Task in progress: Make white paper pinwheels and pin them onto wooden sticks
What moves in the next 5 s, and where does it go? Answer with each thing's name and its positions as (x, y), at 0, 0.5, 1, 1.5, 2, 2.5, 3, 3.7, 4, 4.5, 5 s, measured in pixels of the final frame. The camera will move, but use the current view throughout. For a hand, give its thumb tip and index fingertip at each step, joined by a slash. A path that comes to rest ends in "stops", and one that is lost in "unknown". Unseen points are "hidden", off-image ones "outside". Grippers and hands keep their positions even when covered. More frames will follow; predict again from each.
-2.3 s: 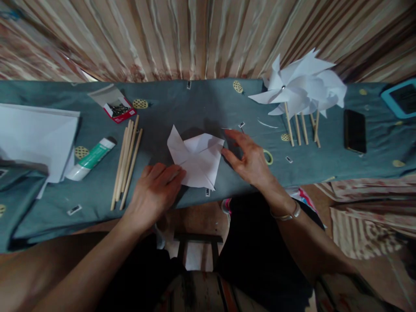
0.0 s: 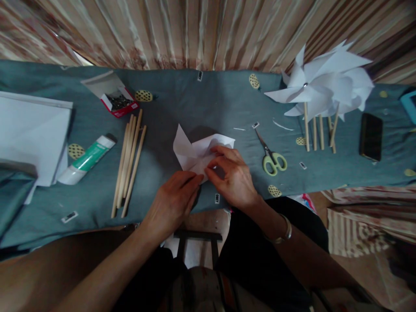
white folded paper pinwheel without a stick: (202, 157) (202, 157) (202, 157) (202, 157) (202, 157) (202, 156) (201, 156) (206, 159) (202, 170) (201, 166) (201, 166)
left hand: (198, 187)/(204, 179) (198, 186)/(203, 179) (198, 185)/(204, 179) (198, 186)/(205, 180) (198, 186)/(206, 179) (196, 188)/(206, 179) (196, 187)/(203, 180) (182, 181)/(193, 169) (167, 167)/(181, 159) (204, 200)/(205, 196) (199, 198)/(201, 195)
right hand: (208, 168)/(207, 170) (208, 168)/(206, 170) (208, 168)/(199, 164) (209, 169)/(198, 164) (207, 173)/(198, 163) (207, 173)/(196, 163) (211, 172)/(201, 160) (231, 150)/(227, 133) (227, 175)/(222, 158) (229, 178)/(226, 163) (231, 182)/(222, 172)

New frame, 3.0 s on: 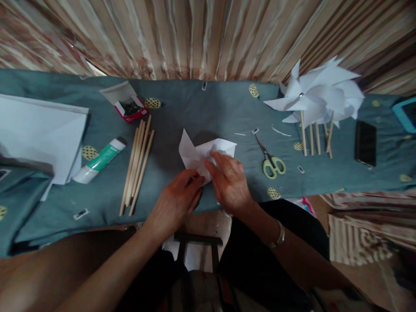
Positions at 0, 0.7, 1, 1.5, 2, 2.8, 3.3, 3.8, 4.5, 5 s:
white folded paper pinwheel without a stick: (205, 159) (209, 162) (206, 171) (205, 168) (205, 168) (202, 167) stops
left hand: (199, 188)/(207, 181) (187, 182)/(198, 170) (174, 168)/(187, 161) (207, 200)/(208, 196) (203, 198)/(205, 196) (201, 199)/(210, 191) (203, 199)/(208, 192) (204, 199)/(209, 194) (203, 199)/(208, 196) (204, 198)/(208, 198)
right hand: (214, 173)/(205, 163) (233, 153)/(229, 138) (229, 177)/(224, 161) (231, 180)/(228, 166) (233, 183)/(225, 174) (210, 177)/(206, 172) (211, 179)/(205, 178) (211, 180)/(205, 182) (210, 178)/(203, 176) (209, 178)/(202, 176)

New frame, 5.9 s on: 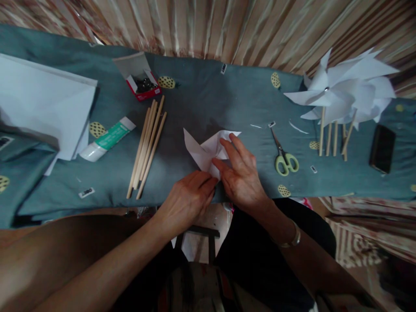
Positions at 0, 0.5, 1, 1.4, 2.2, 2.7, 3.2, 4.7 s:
white folded paper pinwheel without a stick: (211, 155) (212, 156) (209, 156) (210, 155) (206, 150) (206, 150) (207, 152) (200, 139)
left hand: (213, 188)/(217, 186) (207, 185)/(210, 184) (193, 171)/(183, 149) (193, 151)/(196, 149) (218, 158)/(207, 144) (215, 158)/(210, 146) (214, 157)/(207, 142) (204, 146)/(197, 133)
right hand: (220, 169)/(209, 161) (220, 172)/(208, 163) (220, 174)/(209, 165) (220, 171)/(211, 164) (205, 189)/(209, 154) (207, 196)/(208, 156) (219, 189)/(220, 153) (207, 149)/(214, 114)

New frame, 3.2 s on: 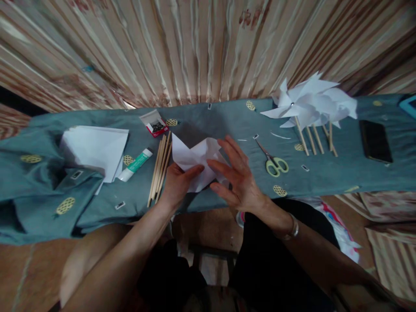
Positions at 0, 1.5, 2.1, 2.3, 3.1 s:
white folded paper pinwheel without a stick: (200, 162) (195, 155) (197, 157) (198, 156) (195, 153)
left hand: (207, 166)/(201, 157) (198, 158)/(193, 151) (201, 160)/(198, 155) (201, 159)/(197, 153) (196, 156)/(194, 152)
right hand: (211, 187)/(205, 160) (199, 160)/(204, 137) (199, 159)/(208, 142) (199, 159)/(208, 143) (201, 153)/(208, 137)

